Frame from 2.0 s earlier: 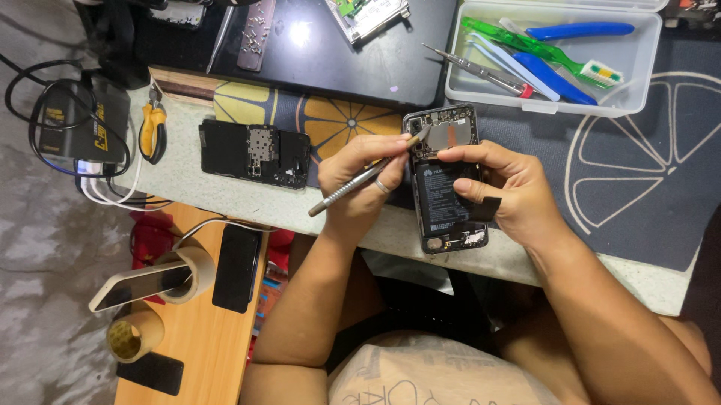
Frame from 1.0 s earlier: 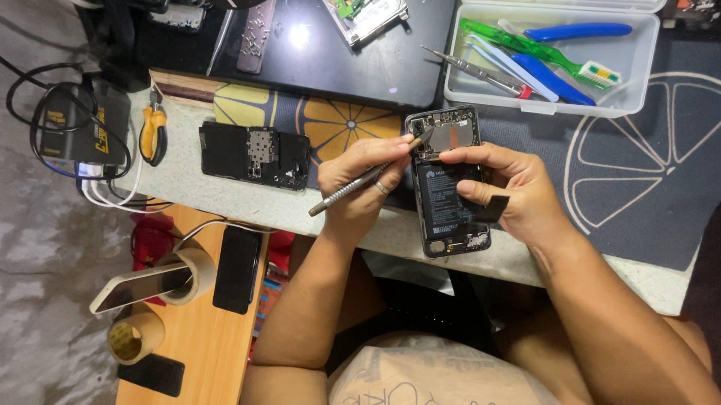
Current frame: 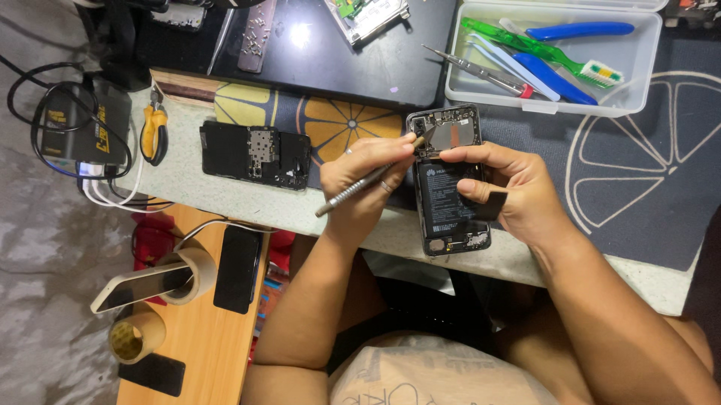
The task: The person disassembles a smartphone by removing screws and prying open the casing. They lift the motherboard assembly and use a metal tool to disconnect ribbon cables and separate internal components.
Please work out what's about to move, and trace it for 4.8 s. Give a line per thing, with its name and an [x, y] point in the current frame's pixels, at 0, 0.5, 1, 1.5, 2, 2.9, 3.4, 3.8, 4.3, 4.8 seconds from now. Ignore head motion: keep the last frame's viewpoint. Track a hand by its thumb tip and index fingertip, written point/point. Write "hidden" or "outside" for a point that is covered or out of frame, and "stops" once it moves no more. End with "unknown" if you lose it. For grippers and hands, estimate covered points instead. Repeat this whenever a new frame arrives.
metal craft knife: [367, 180] [365, 176] [311, 188] [408, 160] [415, 158] [416, 155] stops
left hand: [410, 162]/[409, 146] [408, 158]/[406, 142] [350, 161]/[367, 159] [427, 138]/[422, 120] [420, 136]/[414, 134] [421, 133]/[413, 133] [420, 131]/[413, 132] [420, 134]/[416, 131] [418, 134]/[418, 131] [420, 127]/[415, 126]
right hand: [460, 189]/[449, 157] [458, 189]/[449, 158] [453, 190]/[442, 159] [449, 192]/[439, 165] [448, 194]/[437, 164] stops

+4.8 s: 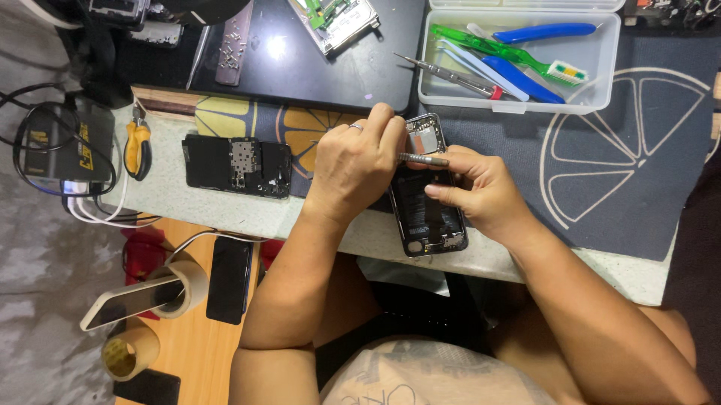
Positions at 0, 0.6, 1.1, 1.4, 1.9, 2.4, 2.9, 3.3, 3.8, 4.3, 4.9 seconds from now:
metal craft knife: [394, 156] [367, 181] [377, 182] [378, 171] [386, 165] [322, 200] [368, 208] [401, 213] [402, 210] [421, 221] [426, 222]
left hand: [397, 133]/[392, 132] [381, 146]/[385, 128] [399, 148]/[394, 132] [399, 142]/[395, 129] [397, 139]/[395, 130] [270, 210]/[349, 173] [409, 186]/[400, 172] [422, 192]/[420, 181] [422, 193]/[420, 179] [431, 201]/[434, 180] [434, 206]/[437, 187]
right hand: [428, 195]/[415, 165] [432, 191]/[422, 163] [428, 193]/[438, 156] [429, 197]/[449, 140] [428, 195]/[448, 139] [433, 188]/[454, 147] [433, 188]/[457, 147] [435, 184]/[458, 148] [433, 185]/[457, 150] [437, 183]/[459, 147] [439, 182]/[461, 146]

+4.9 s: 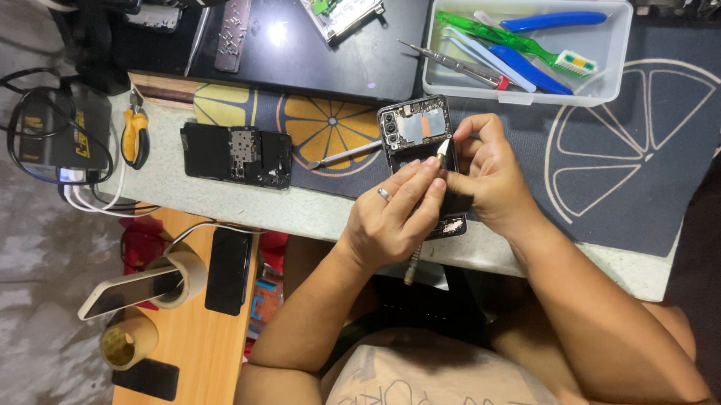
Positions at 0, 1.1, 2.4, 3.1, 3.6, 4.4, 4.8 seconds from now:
metal craft knife: [427, 214] [353, 155] [337, 185] [299, 161] [309, 114] [334, 81] [338, 59]
phone motherboard with cameras: [416, 125] [415, 125] hidden [344, 104] [347, 79] [351, 74] [351, 74]
silver drive with green circuit board: [341, 13] [341, 13] [341, 13] [341, 13] [341, 13] [341, 13] outside
left hand: [435, 197]/[438, 178] [406, 160]/[375, 134] [363, 152]/[352, 147] [327, 133]/[316, 130] [334, 100]/[329, 90] [381, 93]/[344, 62] [387, 77]/[343, 45]
right hand: [439, 172]/[463, 136] [434, 178]/[461, 131] [435, 181]/[457, 137] [432, 180]/[432, 141] [434, 184]/[432, 143] [429, 182]/[428, 143] [427, 182]/[427, 143]

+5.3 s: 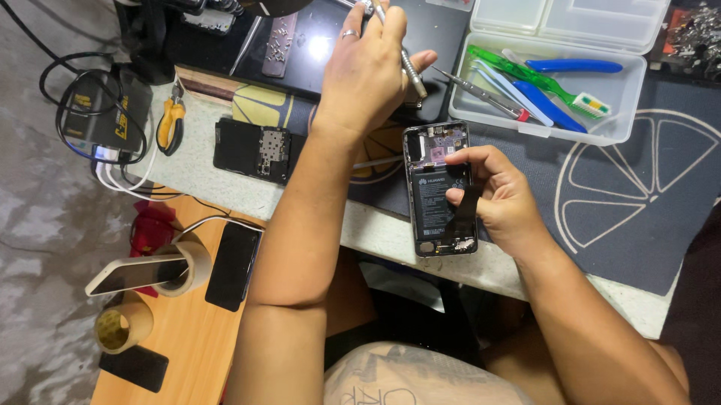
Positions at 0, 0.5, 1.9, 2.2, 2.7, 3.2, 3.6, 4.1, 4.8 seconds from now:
opened smartphone with battery: [440, 190] [444, 190] [441, 192] [442, 193] [445, 196] [446, 197] [447, 190] [446, 183] [450, 173]
metal craft knife: [394, 39] [376, 161] [404, 150] [408, 156] [408, 159] [409, 164] [401, 187] [372, 160] [413, 168]
silver drive with green circuit board: [363, 3] [370, 20] hidden hidden hidden hidden hidden hidden hidden
left hand: [435, 55]/[400, 25] [398, 152]/[393, 124] [422, 156]/[420, 150] [422, 159]/[420, 155] [422, 160]/[419, 157] [424, 162]/[419, 161] [418, 160]/[417, 159] [407, 153]/[387, 148] [437, 167]/[430, 166]
right hand: [448, 197]/[452, 161] [451, 197]/[455, 162] [445, 201]/[448, 168] [443, 199]/[444, 168] [444, 200]/[444, 167] [445, 201]/[443, 166] [448, 196]/[459, 161] [455, 189]/[482, 136] [453, 186]/[487, 140]

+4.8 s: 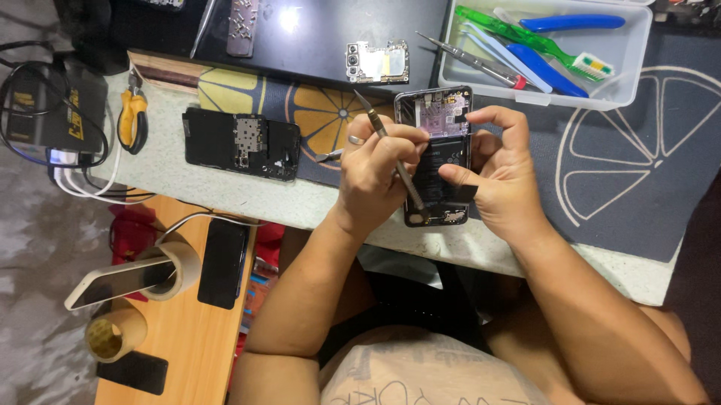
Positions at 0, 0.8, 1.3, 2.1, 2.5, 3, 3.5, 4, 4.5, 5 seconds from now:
opened smartphone with battery: [435, 158] [439, 158] [445, 152] [444, 150] [445, 153] [444, 154] [441, 151] [443, 154] [440, 154] [470, 165]
metal craft knife: [393, 156] [375, 154] [375, 159] [374, 155] [376, 156] [376, 156] [369, 151] [369, 153] [364, 154] [374, 177]
left hand: [420, 152]/[411, 153] [413, 136]/[392, 144] [412, 148]/[389, 154] [407, 143]/[388, 148] [409, 144]/[388, 151] [407, 143]/[388, 152] [405, 143]/[388, 149] [403, 142]/[386, 149] [396, 141]/[379, 149] [428, 195]/[399, 177]
right hand: [440, 170]/[474, 117] [466, 146]/[483, 126] [475, 144]/[492, 123] [472, 145]/[500, 112] [473, 144]/[507, 102] [471, 147]/[507, 101] [469, 149]/[508, 101] [463, 157]/[508, 97] [479, 166]/[490, 99] [509, 150]/[511, 129]

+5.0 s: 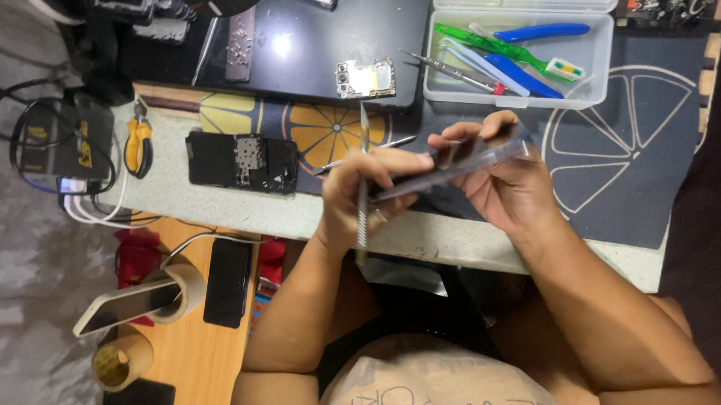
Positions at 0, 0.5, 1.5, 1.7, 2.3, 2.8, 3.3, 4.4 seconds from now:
opened smartphone with battery: [453, 166] [465, 162] [461, 146] [471, 147] [482, 184] [459, 193] [442, 191] [428, 194]
metal craft knife: [363, 183] [395, 205] [349, 168] [362, 168] [392, 175] [373, 187] [297, 185] hidden
left hand: [414, 197]/[386, 182] [420, 200]/[405, 212] [405, 190]/[366, 151] [424, 194]/[383, 153] [434, 218]/[424, 147] [415, 221]/[400, 156] [313, 168]/[316, 148] unknown
right hand: [489, 150]/[489, 131] [536, 128]/[519, 147] [508, 124]/[498, 116] [512, 123]/[513, 109] [498, 229]/[522, 154] [462, 229]/[484, 159] [448, 235]/[466, 157] [404, 235]/[399, 211]

